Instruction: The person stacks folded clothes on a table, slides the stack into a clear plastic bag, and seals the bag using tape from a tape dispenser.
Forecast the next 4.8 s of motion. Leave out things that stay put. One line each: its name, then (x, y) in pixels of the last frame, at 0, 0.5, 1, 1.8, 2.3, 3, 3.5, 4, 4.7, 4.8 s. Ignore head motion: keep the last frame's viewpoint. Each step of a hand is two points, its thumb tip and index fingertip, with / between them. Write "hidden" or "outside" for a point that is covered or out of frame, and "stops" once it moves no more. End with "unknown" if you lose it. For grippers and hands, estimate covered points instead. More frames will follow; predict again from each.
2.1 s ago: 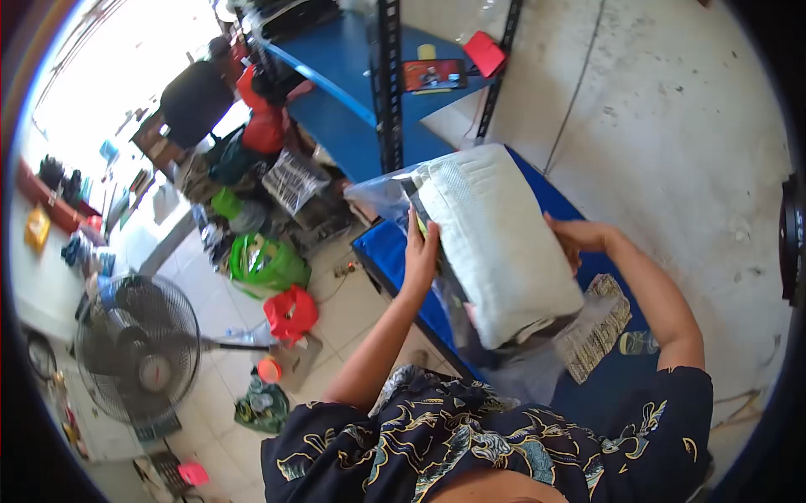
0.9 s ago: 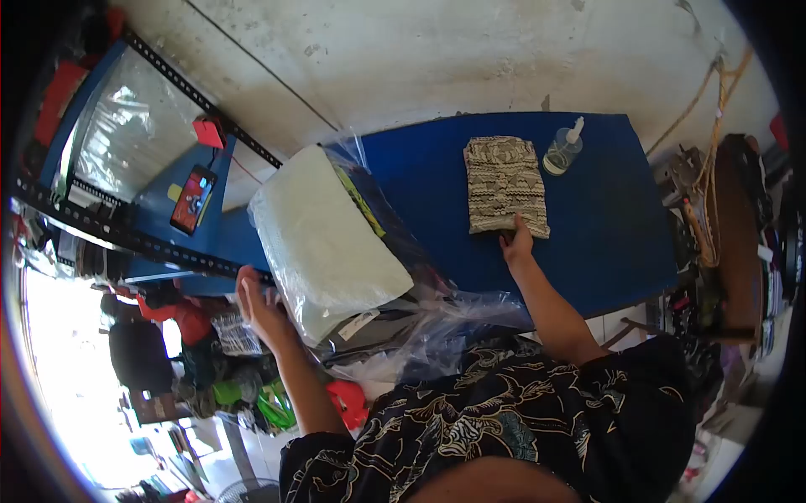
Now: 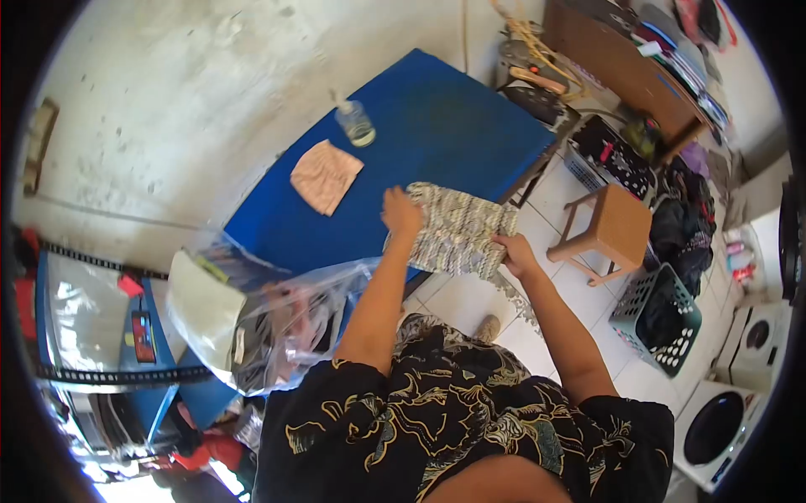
stack of folded clothes in clear plastic bag: (233, 321) (233, 321) (233, 321) (233, 321) (233, 321) (233, 321) (233, 321) (233, 321) (229, 297) (223, 300)
folded beige patterned garment: (456, 231) (459, 225) (472, 218) (455, 230) (592, 240) (704, 324) hidden hidden hidden hidden
small folded peach cloth: (325, 175) (325, 175) (329, 168) (463, 216) (587, 232) (702, 318) hidden hidden hidden hidden
left hand: (421, 204)/(402, 191) (400, 197)/(384, 191) (341, 161)/(337, 161) (415, 224)/(393, 211) (559, 226)/(546, 215) (688, 314)/(685, 297) (595, 312)/(585, 304) (345, 450)/(341, 443) (201, 324)/(205, 317) (200, 326)/(204, 319)
right hand: (493, 236)/(488, 231) (497, 234)/(485, 231) (492, 233)/(491, 225) (507, 210)/(492, 212) (605, 253)/(600, 251) (700, 340)/(707, 340) (636, 311)/(640, 294) (445, 247)/(433, 230) (161, 243)/(171, 242) (83, 284)/(87, 274)

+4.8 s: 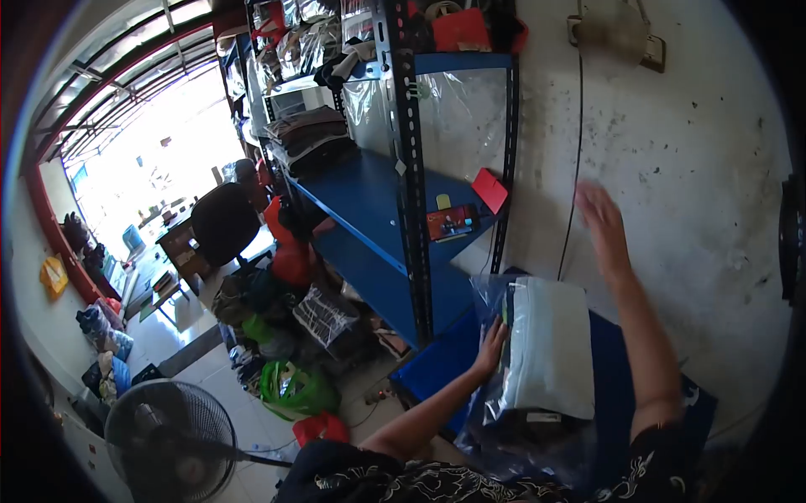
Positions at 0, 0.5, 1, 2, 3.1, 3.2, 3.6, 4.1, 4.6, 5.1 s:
stack of folded clothes in clear plastic bag: (544, 361) (540, 357) (537, 362) (543, 383) (533, 402) (533, 402) (534, 396) (545, 386) (553, 372) (569, 374)
left hand: (503, 325)/(499, 317) (508, 336)/(502, 322) (491, 313)/(482, 304) (521, 461)/(515, 453) (360, 492)/(362, 487) (400, 491)/(406, 481) (487, 454)/(520, 443) (472, 483)/(485, 473) (518, 441)/(527, 425) (515, 434)/(512, 434)
right hand: (583, 198)/(577, 190) (437, 44)/(444, 36) (628, 165)/(630, 155) (561, 490)/(583, 466) outside outside (511, 494)/(491, 494) (519, 483)/(521, 477) (548, 439)/(548, 435) (549, 432)/(553, 427)

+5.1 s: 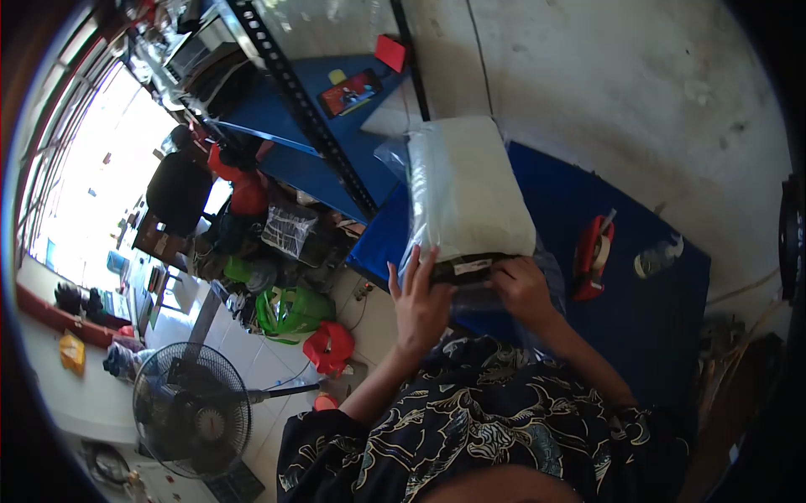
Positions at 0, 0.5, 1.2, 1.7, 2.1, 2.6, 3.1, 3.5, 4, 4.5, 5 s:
stack of folded clothes in clear plastic bag: (469, 204) (492, 198) (485, 203) (479, 206) (453, 207) (439, 196) (450, 194) (471, 201) (482, 206) (456, 201) (447, 202)
red tape dispenser: (592, 257) (595, 252) (594, 240) stops
right hand: (494, 284)/(497, 278) (581, 278)/(606, 281) (609, 279)/(603, 289) (584, 281)/(586, 290) (501, 291)/(505, 289) (491, 253)/(493, 249) (592, 197)/(606, 197) (610, 260)/(605, 263) (592, 286)/(589, 295) (473, 278)/(483, 265) (513, 206)/(517, 202)

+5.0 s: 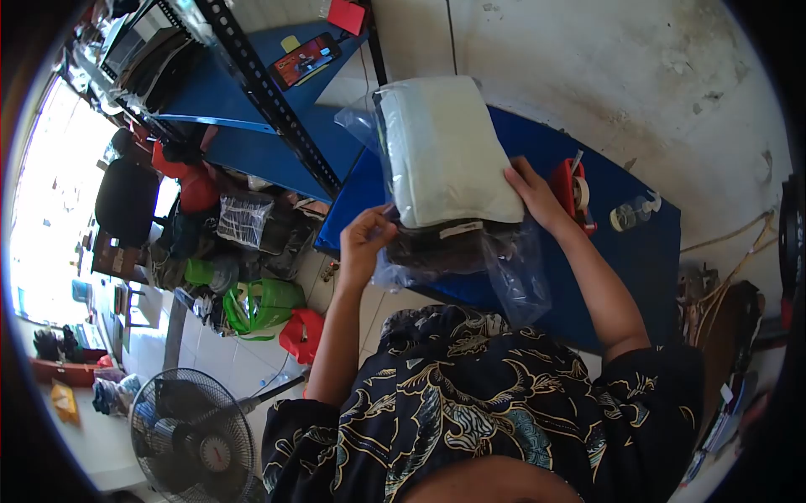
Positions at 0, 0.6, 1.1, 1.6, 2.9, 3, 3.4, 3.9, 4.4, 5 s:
stack of folded clothes in clear plastic bag: (445, 170) (459, 164) (492, 167) (486, 178) (496, 154) (502, 158) (501, 158) (492, 144) (488, 139) (474, 161)
left hand: (393, 229)/(387, 232) (510, 251)/(538, 240) (510, 261)/(503, 252) (506, 276)/(523, 262) (498, 245)/(499, 239) stops
right hand: (508, 169)/(506, 164) (568, 301)/(552, 291) (544, 290)/(541, 283) (514, 286)/(518, 290) (595, 214)/(589, 226) (592, 211)/(584, 225) (588, 241)/(586, 251) (510, 222)/(525, 214) (541, 200)/(542, 203) (498, 227)/(512, 213)

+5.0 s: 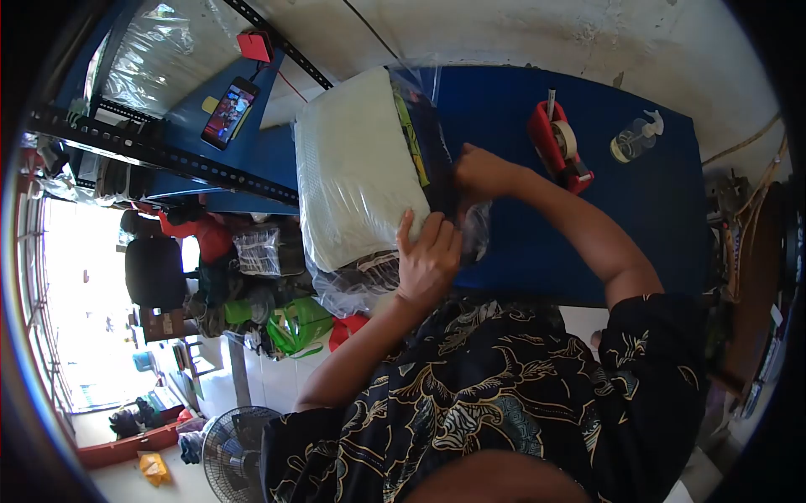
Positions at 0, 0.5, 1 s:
stack of folded clothes in clear plastic bag: (371, 179) (370, 169) (387, 167)
left hand: (453, 239)/(451, 238) (433, 228)/(426, 197) (382, 161)/(336, 132)
right hand: (464, 213)/(476, 192) (586, 133)/(592, 137) (607, 185)/(600, 197)

